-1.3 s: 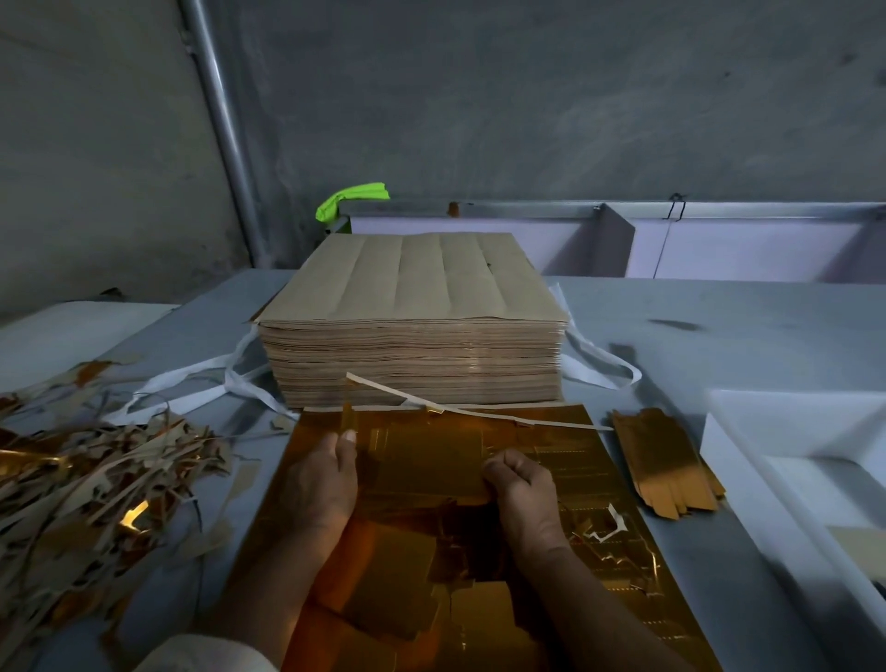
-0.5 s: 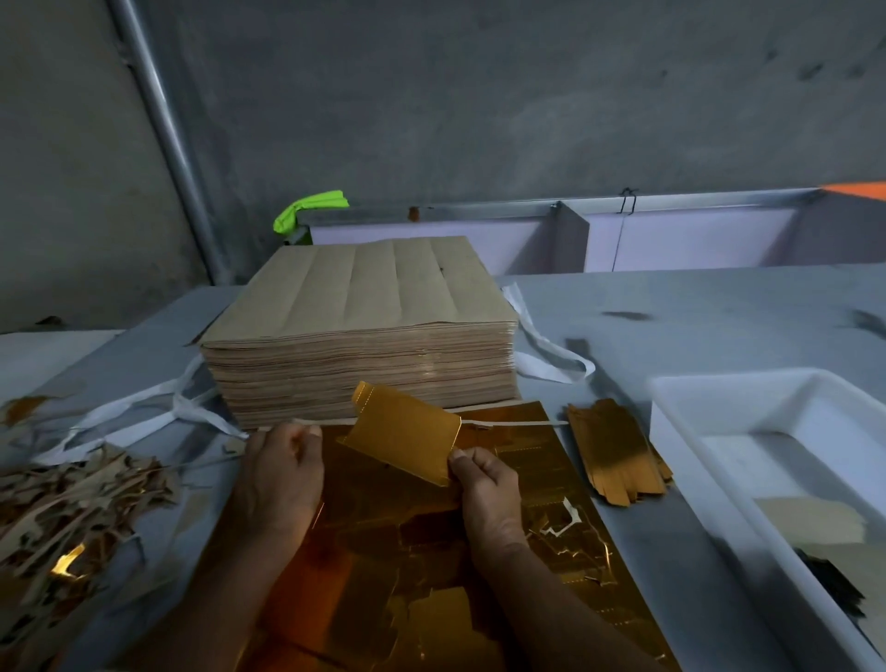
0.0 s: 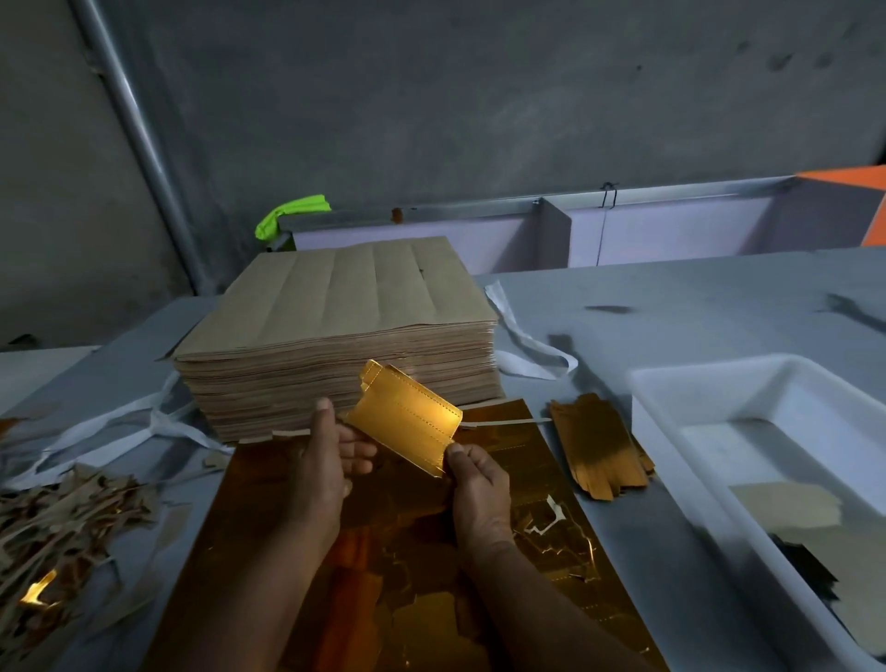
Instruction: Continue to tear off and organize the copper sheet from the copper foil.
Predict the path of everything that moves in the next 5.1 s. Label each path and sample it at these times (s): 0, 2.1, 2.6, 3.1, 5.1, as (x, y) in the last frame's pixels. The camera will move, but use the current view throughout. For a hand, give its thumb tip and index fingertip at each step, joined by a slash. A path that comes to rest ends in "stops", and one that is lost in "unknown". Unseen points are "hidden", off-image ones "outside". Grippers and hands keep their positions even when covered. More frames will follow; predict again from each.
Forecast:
die-cut copper foil sheet: (367, 568) hidden hidden (368, 591) outside
small copper foil cutout: (403, 417) (603, 445) stops
left hand: (326, 401)/(365, 432) (586, 452)/(579, 443) (585, 444)/(560, 413) (423, 401)/(421, 386) (223, 486)/(234, 515)

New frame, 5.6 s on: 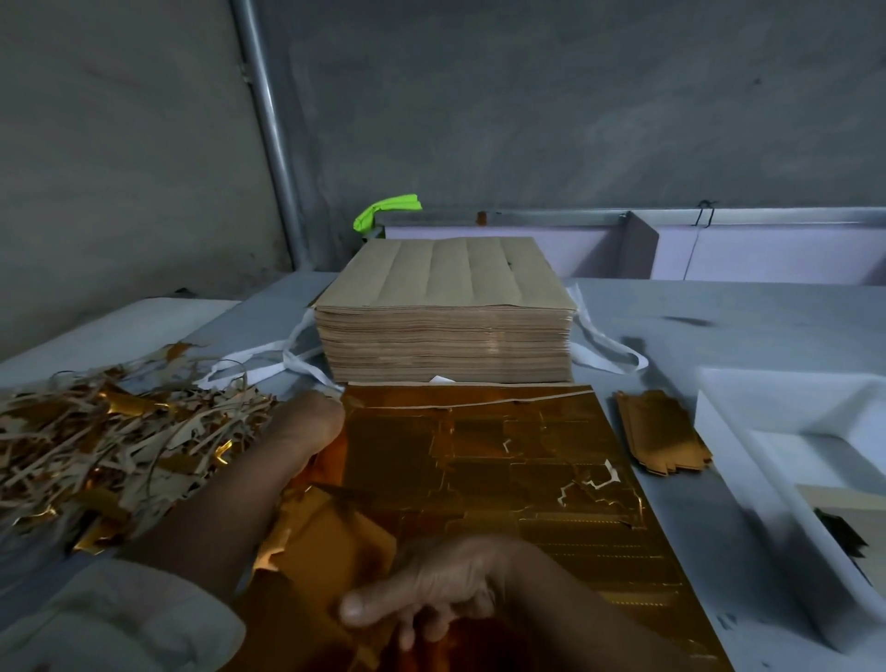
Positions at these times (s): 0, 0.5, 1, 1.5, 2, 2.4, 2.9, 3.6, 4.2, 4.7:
die-cut copper foil sheet: (321, 561) (319, 547) (384, 504) (458, 474) (508, 450) (501, 504) (507, 499) (511, 501) (509, 504) (519, 499)
small copper foil cutout: hidden hidden hidden hidden hidden (522, 430) (520, 424) (524, 418) (532, 418) (543, 422)
right hand: outside (351, 554)/(332, 559) (446, 478)/(439, 480) (499, 424)/(481, 438) (584, 393)/(546, 423) (568, 433)/(567, 422) (560, 431)/(560, 426) (572, 433)/(566, 427) (590, 432)/(584, 424) (587, 428)/(581, 423)

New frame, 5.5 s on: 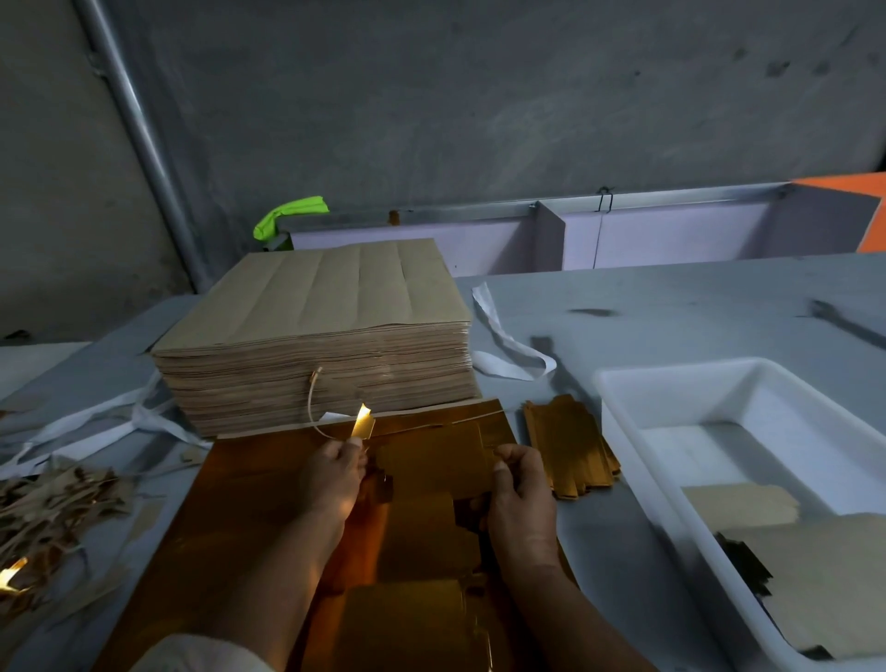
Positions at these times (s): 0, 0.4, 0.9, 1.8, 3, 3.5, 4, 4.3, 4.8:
die-cut copper foil sheet: (413, 568) (413, 570) (404, 579) (415, 574) (432, 559) (461, 543) (458, 546) (417, 566) (397, 597)
small copper foil cutout: (438, 464) (439, 452) (440, 455) (463, 429) (481, 393) (565, 428) (571, 444) stops
small copper foil cutout: (422, 538) (421, 539) (412, 540) (430, 538) (452, 530) (446, 532) (440, 535) (437, 537) (398, 541)
small copper foil cutout: (401, 625) (400, 625) (394, 625) (409, 614) (430, 603) (427, 606) (424, 610) (422, 613) (397, 639)
left hand: (354, 437)/(365, 446) (354, 440)/(357, 443) (372, 409)/(387, 416) (406, 415)/(412, 406) (468, 412)/(463, 407) (537, 425)/(539, 422) (531, 425)/(539, 426) (480, 406)/(491, 404) (342, 454)/(349, 451)
right hand: (497, 458)/(489, 453) (509, 457)/(503, 448) (505, 458)/(498, 445) (507, 450)/(503, 457) (489, 448)/(482, 489) (495, 448)/(476, 486) (490, 449)/(472, 484) (468, 460)/(468, 492) (436, 483)/(440, 498)

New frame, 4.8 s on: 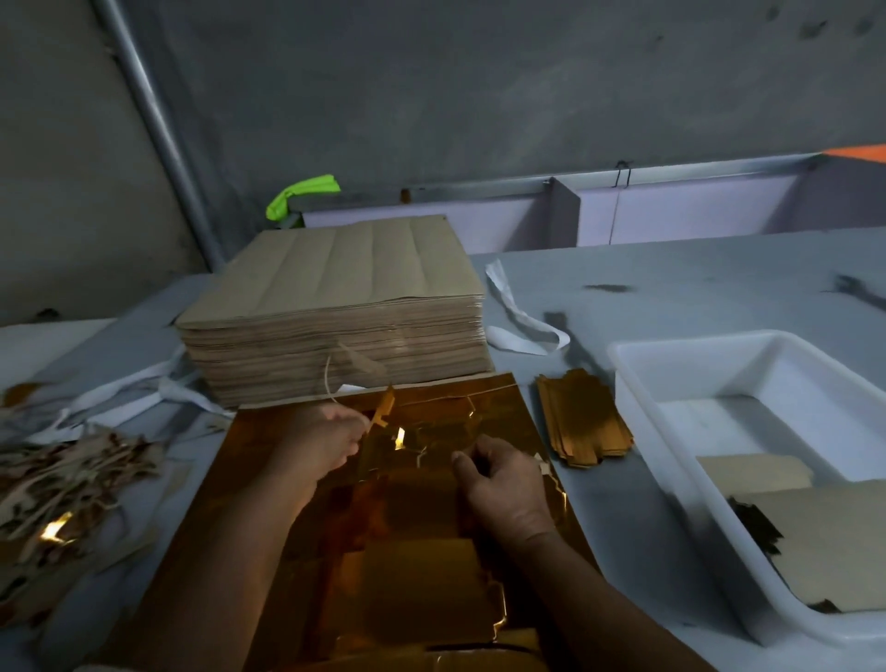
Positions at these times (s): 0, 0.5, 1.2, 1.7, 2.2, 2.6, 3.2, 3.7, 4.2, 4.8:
die-cut copper foil sheet: (415, 554) (409, 555) (421, 524) (439, 514) (439, 517) (440, 520) (448, 526) (450, 523) (452, 519) (455, 511)
small copper foil cutout: (415, 503) (409, 504) (426, 455) (441, 441) (443, 441) (459, 428) (480, 404) (476, 404) (469, 384) (490, 365)
small copper foil cutout: (415, 592) (414, 591) (420, 542) (446, 520) (445, 521) (443, 510) (451, 517) (457, 518) (459, 512) (460, 498)
left hand: (361, 422)/(367, 419) (371, 458)/(360, 467) (367, 407)/(372, 416) (382, 414)/(392, 441) (378, 414)/(392, 435) (369, 414)/(386, 434) (379, 418)/(395, 436) (420, 410)/(419, 417) (460, 396)/(469, 409) (473, 370)/(478, 390)
right hand: (452, 450)/(456, 464) (452, 451)/(456, 464) (472, 423)/(472, 435) (486, 429)/(482, 453) (492, 431)/(487, 455) (510, 423)/(497, 443) (528, 419)/(508, 439) (529, 418)/(505, 437) (508, 423)/(499, 437) (481, 416)/(481, 444)

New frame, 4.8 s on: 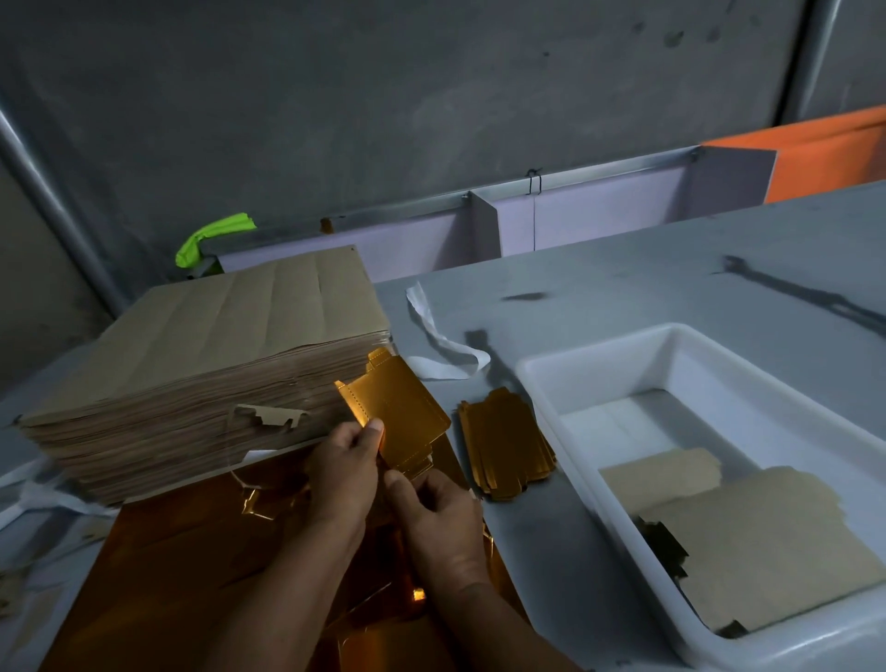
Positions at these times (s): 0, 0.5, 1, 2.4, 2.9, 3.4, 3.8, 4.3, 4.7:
die-cut copper foil sheet: (367, 589) (363, 588) (359, 588) (320, 515) (331, 584) (319, 598) (324, 591) (331, 558) (340, 567)
small copper foil cutout: (395, 409) (385, 400) (362, 394) (506, 442) stops
small copper foil cutout: (371, 571) (367, 570) (360, 570) hidden (335, 595) (324, 592) (326, 584) (332, 530) (349, 527)
left hand: (377, 417)/(386, 438) (364, 401)/(371, 418) (331, 388)/(339, 401) (457, 423)/(466, 418) (278, 475)/(286, 469) (280, 528)/(277, 548) (286, 516)/(291, 517) (272, 456)/(284, 457) (285, 476)/(302, 506)
right hand: (387, 470)/(391, 502) (389, 501)/(391, 512) (387, 501)/(390, 515) (385, 505)/(383, 503) (381, 505)/(376, 508) (380, 509)/(376, 501) (404, 479)/(393, 497) (373, 492)/(377, 514) (387, 485)/(392, 514)

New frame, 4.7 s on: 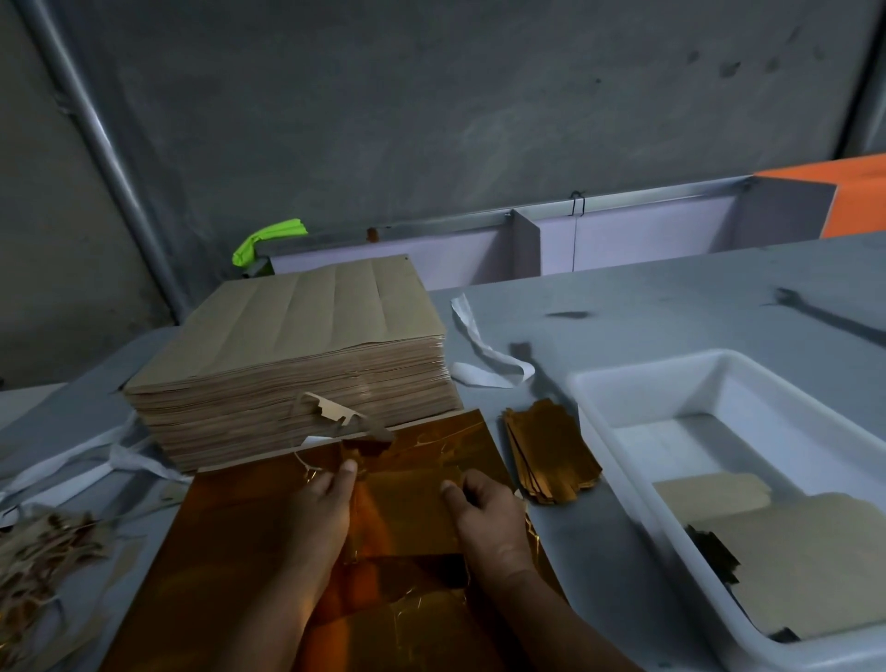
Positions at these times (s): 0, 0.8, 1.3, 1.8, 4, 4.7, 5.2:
small copper foil cutout: (404, 511) (415, 502) (438, 466) (434, 464) hidden hidden hidden
left hand: (348, 459)/(360, 489) (340, 463)/(353, 484) (352, 467)/(359, 486) (390, 436)/(391, 455) unknown
right hand: (442, 476)/(446, 502) (454, 476)/(461, 501) (480, 457)/(469, 482) (483, 454)/(463, 482) unknown

